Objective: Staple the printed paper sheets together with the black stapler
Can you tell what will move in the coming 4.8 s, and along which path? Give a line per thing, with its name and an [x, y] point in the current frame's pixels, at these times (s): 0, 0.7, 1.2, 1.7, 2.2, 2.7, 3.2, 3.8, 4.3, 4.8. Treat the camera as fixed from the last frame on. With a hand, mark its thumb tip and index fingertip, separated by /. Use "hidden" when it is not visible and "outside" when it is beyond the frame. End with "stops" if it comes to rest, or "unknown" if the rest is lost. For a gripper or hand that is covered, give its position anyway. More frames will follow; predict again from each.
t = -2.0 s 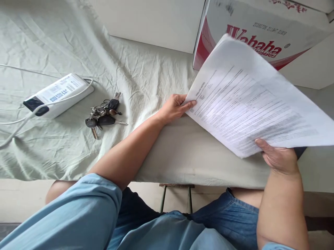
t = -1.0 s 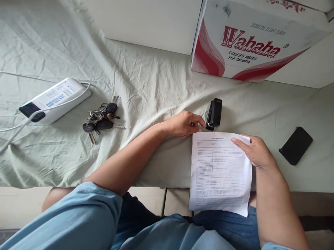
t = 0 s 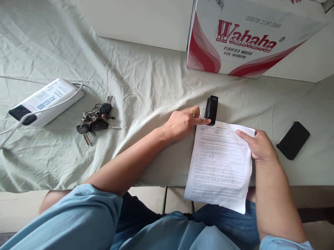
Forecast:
stack of printed paper sheets: [220, 165] [224, 161] [216, 144] [217, 145] [223, 140] [219, 144] [221, 85] [247, 111] [246, 111] [219, 147]
black stapler: [211, 110] [214, 97] stops
left hand: [193, 122]/[206, 123] [207, 116]/[192, 128] [206, 113]/[195, 115] unknown
right hand: [232, 132]/[235, 132] [242, 130]/[244, 131] [244, 124]/[248, 122] [248, 123]/[250, 129] [261, 120]/[267, 123] [253, 121]/[259, 122] [274, 125]/[247, 112] [257, 135]/[275, 117] [252, 133]/[260, 120] [263, 139]/[248, 123]

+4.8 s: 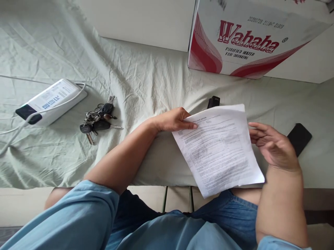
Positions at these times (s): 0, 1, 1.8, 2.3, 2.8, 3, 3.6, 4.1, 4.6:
stack of printed paper sheets: [219, 147] hidden hidden [223, 165] [226, 155] [225, 150] [225, 147] [224, 148] [224, 128]
black stapler: [213, 103] [213, 103] [213, 110] [213, 111] [215, 106] stops
left hand: [200, 131]/[184, 131] [195, 123]/[204, 112] [193, 122]/[210, 120] [198, 121]/[211, 121] [208, 113]/[193, 127] [210, 125]/[191, 128] [208, 116]/[198, 123] [208, 116]/[196, 126] [197, 100]/[194, 104]

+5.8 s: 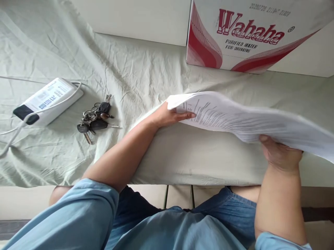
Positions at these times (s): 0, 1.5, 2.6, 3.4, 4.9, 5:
stack of printed paper sheets: [248, 122] [211, 167] [223, 166] [230, 172] [221, 136] [222, 134]
left hand: [197, 116]/[194, 106] [200, 122]/[197, 127] [198, 114]/[204, 110] [200, 119]/[212, 115] [204, 105]/[200, 116] [207, 108]/[200, 118]

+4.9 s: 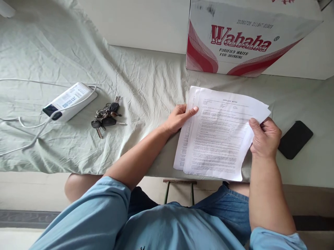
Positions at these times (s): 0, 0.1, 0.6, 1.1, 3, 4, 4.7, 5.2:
stack of printed paper sheets: [217, 133] [217, 131] [219, 130] [215, 132] [233, 108] [233, 108] [208, 163] [214, 168]
left hand: [199, 104]/[197, 115] [201, 107]/[197, 117] [196, 101]/[192, 114] [203, 116]/[199, 116] [183, 109]/[171, 108] [184, 106]/[181, 107] [197, 135]/[188, 136] [195, 121]/[199, 114]
right hand: [249, 118]/[251, 119] [249, 118]/[251, 121] [261, 115]/[263, 124] [252, 115]/[253, 124] [241, 137]/[247, 124] unknown

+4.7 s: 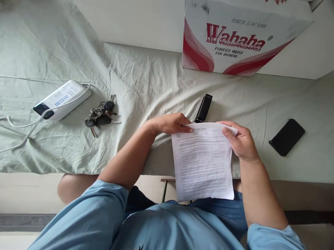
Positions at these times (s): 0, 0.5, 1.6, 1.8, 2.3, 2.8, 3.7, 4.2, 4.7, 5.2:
stack of printed paper sheets: [204, 161] [210, 166] [214, 160] [216, 172] [213, 142] [210, 132] [215, 131] [216, 130] [211, 131] [210, 102]
left hand: [193, 133]/[185, 135] [191, 120]/[196, 112] [191, 117]/[202, 118] [192, 115]/[201, 112] [200, 121]/[187, 126] [197, 111]/[180, 113] [195, 109]/[190, 117] [197, 111]/[193, 116] [196, 111]/[193, 115] [192, 105]/[190, 105]
right hand: [220, 130]/[217, 125] [220, 127]/[224, 132] [226, 126]/[229, 127] [221, 136]/[222, 137] [239, 117]/[242, 118] [235, 120]/[240, 116] [248, 115]/[248, 117] [255, 115]/[257, 118] [242, 115]/[246, 114] [254, 113]/[249, 112]

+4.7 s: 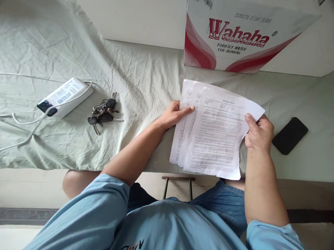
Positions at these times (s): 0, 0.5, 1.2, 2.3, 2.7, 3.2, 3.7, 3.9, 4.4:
stack of printed paper sheets: [213, 129] [212, 100] [238, 80] [235, 113] [219, 124] [203, 157] [210, 160] [210, 158] [210, 156]
left hand: [198, 109]/[194, 113] [193, 103]/[191, 103] [169, 92]/[174, 84] [184, 105]/[179, 104] [183, 101]/[178, 108] [195, 124]/[189, 127] [193, 121]/[194, 122] [192, 120]/[192, 123] [194, 113]/[194, 116]
right hand: [244, 113]/[248, 112] [256, 111]/[251, 110] [244, 127]/[263, 106] [236, 130]/[233, 120] [289, 124]/[256, 120] [218, 125]/[214, 128] [219, 128]/[221, 131] [220, 127]/[222, 128] [225, 123]/[227, 125]

